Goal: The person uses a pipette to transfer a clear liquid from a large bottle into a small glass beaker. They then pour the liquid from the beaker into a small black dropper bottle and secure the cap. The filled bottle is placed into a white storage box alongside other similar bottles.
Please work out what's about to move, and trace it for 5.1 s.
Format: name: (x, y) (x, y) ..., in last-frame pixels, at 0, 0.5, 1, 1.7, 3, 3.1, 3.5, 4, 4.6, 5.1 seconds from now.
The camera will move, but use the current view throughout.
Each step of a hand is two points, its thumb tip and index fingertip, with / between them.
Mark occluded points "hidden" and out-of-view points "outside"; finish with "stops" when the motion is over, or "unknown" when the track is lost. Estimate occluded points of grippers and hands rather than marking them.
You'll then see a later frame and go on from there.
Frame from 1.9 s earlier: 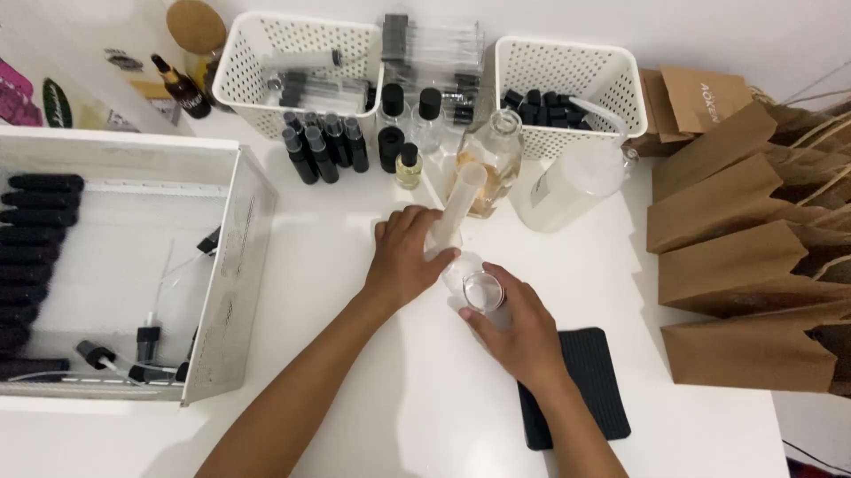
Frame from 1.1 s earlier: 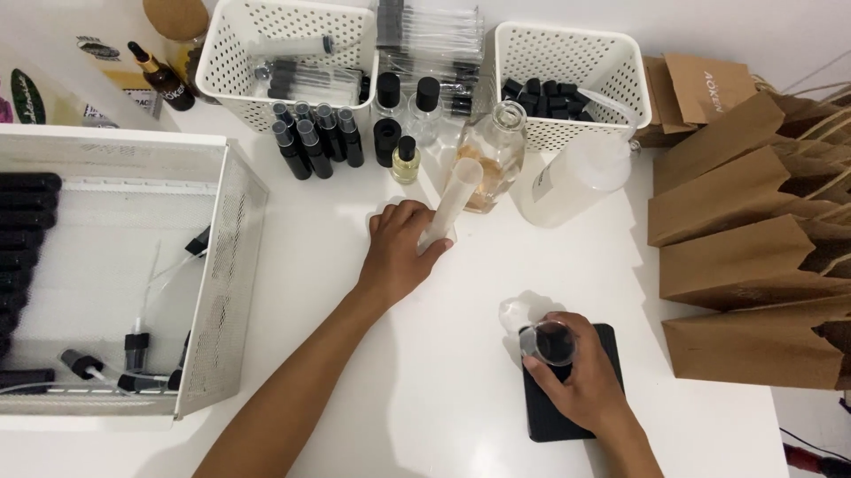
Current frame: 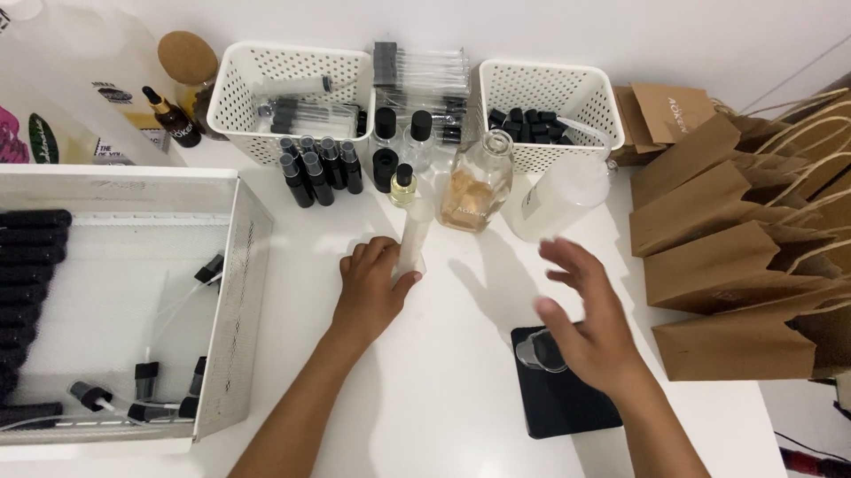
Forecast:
clear glass bottle of amber liquid: (477, 182) (478, 181) (484, 198) (528, 222) (524, 238) stops
right hand: (543, 300)/(558, 242) (456, 206)/(515, 138) (453, 224)/(513, 171) (487, 261)/(556, 163) (503, 286)/(479, 207) (505, 286)/(479, 208) (510, 286)/(472, 212) (511, 288)/(468, 215) stops

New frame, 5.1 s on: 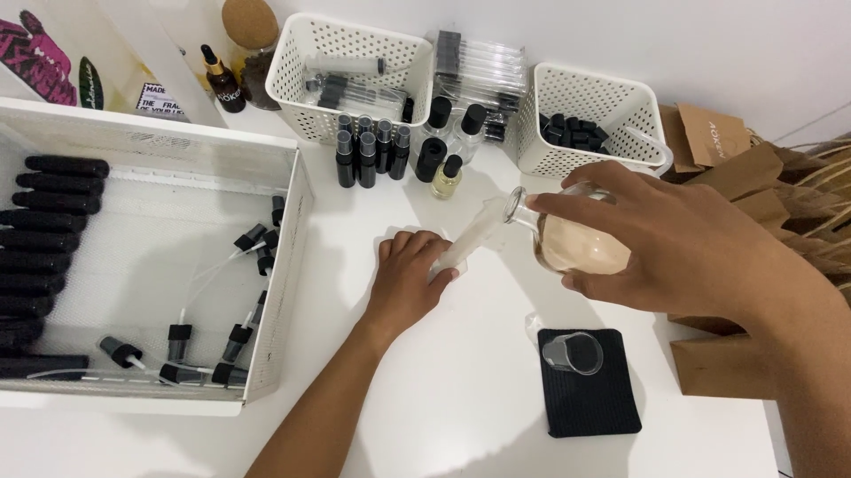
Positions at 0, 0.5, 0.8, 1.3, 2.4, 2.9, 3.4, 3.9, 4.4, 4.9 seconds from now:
right hand: (578, 282)/(535, 205) (580, 280)/(534, 203) (584, 277)/(536, 199) (589, 279)/(538, 203) (584, 278)/(529, 200) (586, 279)/(530, 201) (586, 277)/(530, 198) (586, 275)/(530, 196) (585, 277)/(528, 197) (572, 286)/(544, 188)

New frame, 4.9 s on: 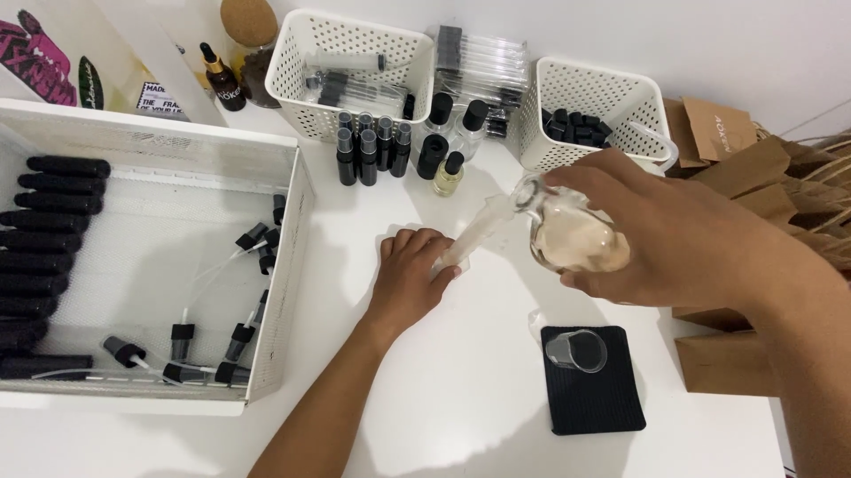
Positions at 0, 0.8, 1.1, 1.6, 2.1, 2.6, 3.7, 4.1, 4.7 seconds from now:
clear glass bottle of amber liquid: (573, 231) (538, 174) (539, 174) (533, 168) stops
white plastic squeeze wash bottle: (646, 165) (646, 165) (646, 165) (646, 165) (621, 195) (643, 240) (622, 260) (626, 259) (631, 259)
right hand: (574, 284)/(546, 185) (509, 199)/(558, 137) (514, 192)/(573, 133) (580, 202)/(626, 144) (598, 218)/(665, 180) (620, 266)/(675, 223) (595, 311)/(646, 228) (598, 305)/(649, 228) (602, 302)/(653, 228)

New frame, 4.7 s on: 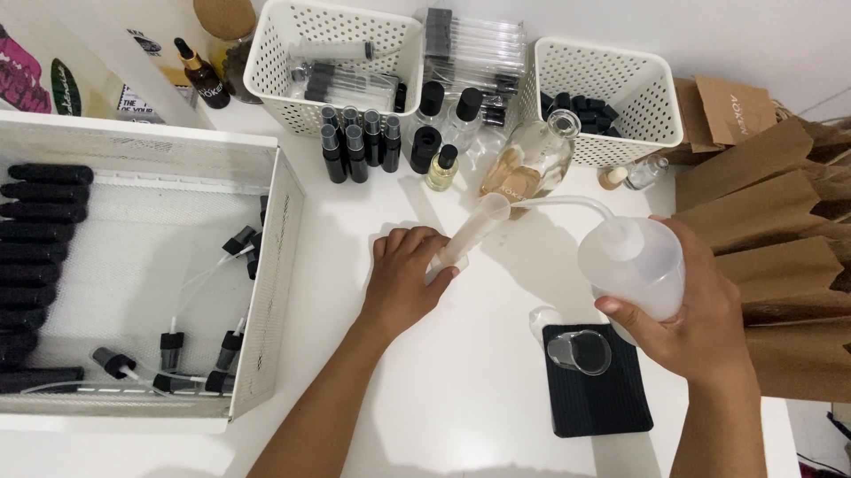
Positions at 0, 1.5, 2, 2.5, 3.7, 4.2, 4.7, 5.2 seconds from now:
right hand: (605, 304)/(660, 225) (610, 304)/(665, 223) (610, 304)/(670, 221) (611, 305)/(669, 224) (613, 304)/(670, 222) (618, 304)/(674, 220) stops

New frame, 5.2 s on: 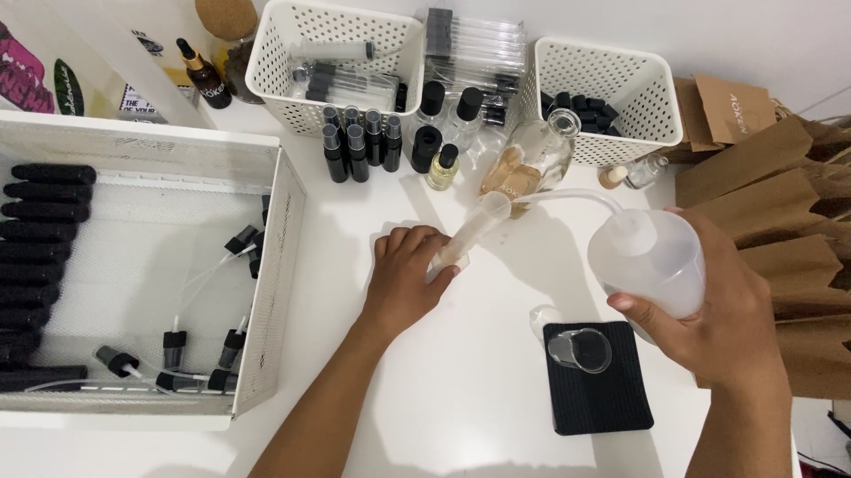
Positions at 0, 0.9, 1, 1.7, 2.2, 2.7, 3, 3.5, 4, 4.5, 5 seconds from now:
small clear glass beaker: (580, 349) (580, 349) (580, 349) (580, 349) (580, 349) (580, 349) (580, 349) (580, 349) (576, 346) (488, 322) (413, 270)
white plastic squeeze wash bottle: (646, 263) (648, 263) (647, 263) (644, 263) (621, 254) (619, 200) (618, 189) (608, 191) stops
left hand: (453, 269)/(450, 246) (454, 269)/(449, 243) (454, 269)/(449, 245) (453, 268)/(451, 245) (454, 269)/(450, 246) (456, 268)/(449, 244) (457, 270)/(451, 242) (439, 273)/(439, 220) (463, 283)/(466, 259) (483, 346)/(478, 296) (431, 287)/(400, 254)
right hand: (619, 302)/(677, 216) (619, 302)/(675, 217) (620, 302)/(677, 217) (619, 301)/(673, 218) (595, 292)/(649, 211) (599, 214)/(660, 183) (588, 207)/(654, 169) (599, 359)/(611, 295) (548, 362)/(568, 318) (464, 357)/(497, 299) (481, 251)/(513, 202)

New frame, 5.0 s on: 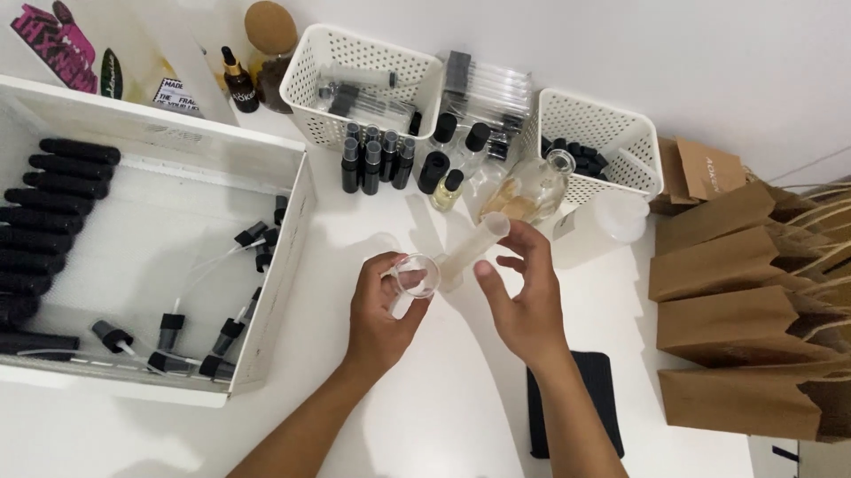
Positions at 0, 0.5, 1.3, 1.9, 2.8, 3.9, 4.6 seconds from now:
small clear glass beaker: (412, 278) (408, 271) (447, 294) stops
translucent plastic graduated cylinder: (472, 248) (486, 242) (523, 305) (526, 309) (531, 310) stops
left hand: (427, 296)/(402, 261) (418, 291)/(397, 255) (443, 316)/(433, 275) (446, 318)/(438, 278) (442, 316)/(438, 277) stops
right hand: (479, 263)/(511, 224) (483, 243)/(499, 221) (514, 313)/(508, 282) (504, 317)/(503, 284) (504, 315)/(500, 283) (509, 315)/(497, 280) (514, 321)/(510, 281)

